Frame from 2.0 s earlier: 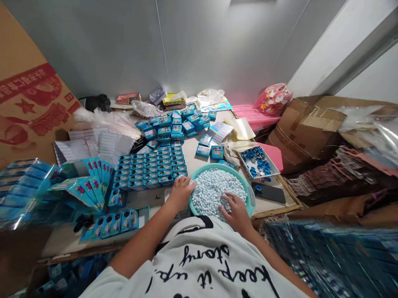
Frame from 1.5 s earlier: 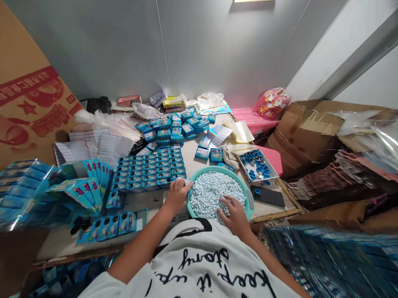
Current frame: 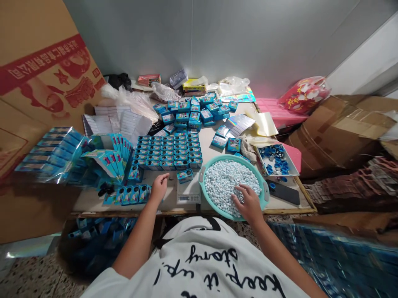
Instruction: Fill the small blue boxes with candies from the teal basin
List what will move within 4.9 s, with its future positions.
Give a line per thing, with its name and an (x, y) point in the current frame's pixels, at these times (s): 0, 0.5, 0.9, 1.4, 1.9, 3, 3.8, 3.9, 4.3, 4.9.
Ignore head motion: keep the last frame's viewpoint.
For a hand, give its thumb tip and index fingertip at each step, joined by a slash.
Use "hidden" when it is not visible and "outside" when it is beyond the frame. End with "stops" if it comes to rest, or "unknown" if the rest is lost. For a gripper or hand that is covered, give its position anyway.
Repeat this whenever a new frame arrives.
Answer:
left hand: (166, 179)/(169, 174) (178, 183)/(173, 169) (195, 180)/(203, 170) (196, 181)/(207, 174) (196, 180)/(205, 171) (175, 190)/(174, 180) (175, 181)/(173, 172) (176, 178)/(174, 170) (195, 184)/(198, 182) (214, 192)/(214, 196)

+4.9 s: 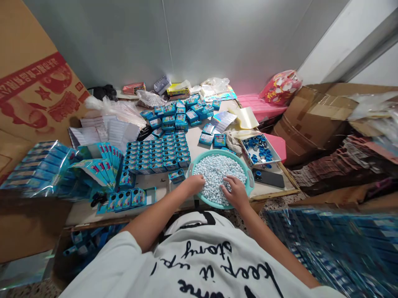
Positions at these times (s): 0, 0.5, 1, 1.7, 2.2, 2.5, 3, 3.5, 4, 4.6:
left hand: (203, 186)/(203, 190) (190, 173)/(193, 171) (181, 172)/(182, 171) (187, 173)/(189, 168) (183, 169)/(184, 166) (198, 184)/(200, 179) unknown

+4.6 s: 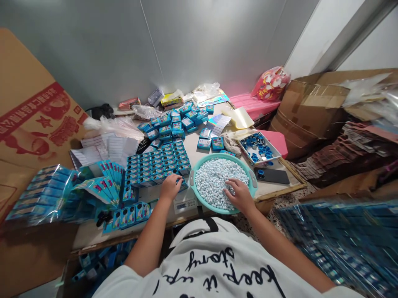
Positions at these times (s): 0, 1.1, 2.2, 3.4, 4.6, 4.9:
small blue candy box: (180, 185) (180, 185) (180, 185) (180, 185) (148, 204) (144, 208)
left hand: (182, 179)/(182, 179) (212, 202)/(214, 202) (188, 182)/(189, 180) (165, 177)/(164, 175) (150, 198)/(150, 196) (144, 199)/(145, 198)

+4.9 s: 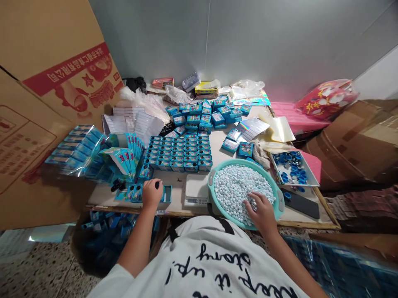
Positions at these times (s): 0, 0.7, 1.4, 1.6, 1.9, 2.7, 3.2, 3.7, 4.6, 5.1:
small blue candy box: (158, 189) (159, 191) (159, 196) (160, 197) (161, 193) stops
small blue candy box: (146, 172) (146, 172) (146, 172) (146, 172) (146, 172) (179, 174) (198, 179) stops
left hand: (161, 181)/(162, 180) (166, 188)/(164, 184) (166, 188)/(171, 188) (168, 187)/(173, 187) (155, 173)/(151, 167) (180, 176)/(173, 171) (197, 183)/(187, 170) (180, 185)/(173, 176) (200, 173)/(201, 170) (225, 190)/(225, 194)

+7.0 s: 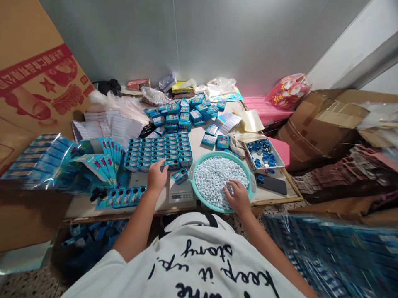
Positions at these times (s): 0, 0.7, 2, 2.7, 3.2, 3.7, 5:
left hand: (168, 165)/(168, 159) (153, 169)/(152, 163) (204, 190)/(204, 192) (185, 173)/(186, 172) (160, 171)/(161, 170) (151, 176)/(153, 175) (183, 176)/(177, 172)

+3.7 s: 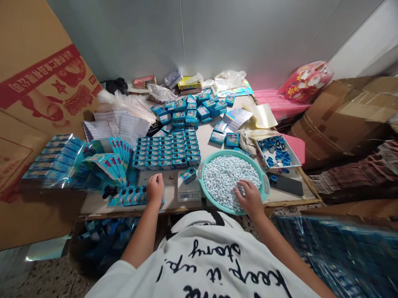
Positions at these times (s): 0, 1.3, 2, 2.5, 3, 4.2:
small blue candy box: (188, 175) (188, 175) (157, 188) (160, 190) (155, 190) (165, 196)
blue plastic caps: hidden hidden (280, 167) (275, 162) (267, 156) (144, 202)
left hand: (160, 175)/(162, 174) (192, 176)/(186, 171) (161, 187)/(154, 183) (163, 191)/(158, 186) (160, 188)/(155, 179) (138, 207)/(141, 204)

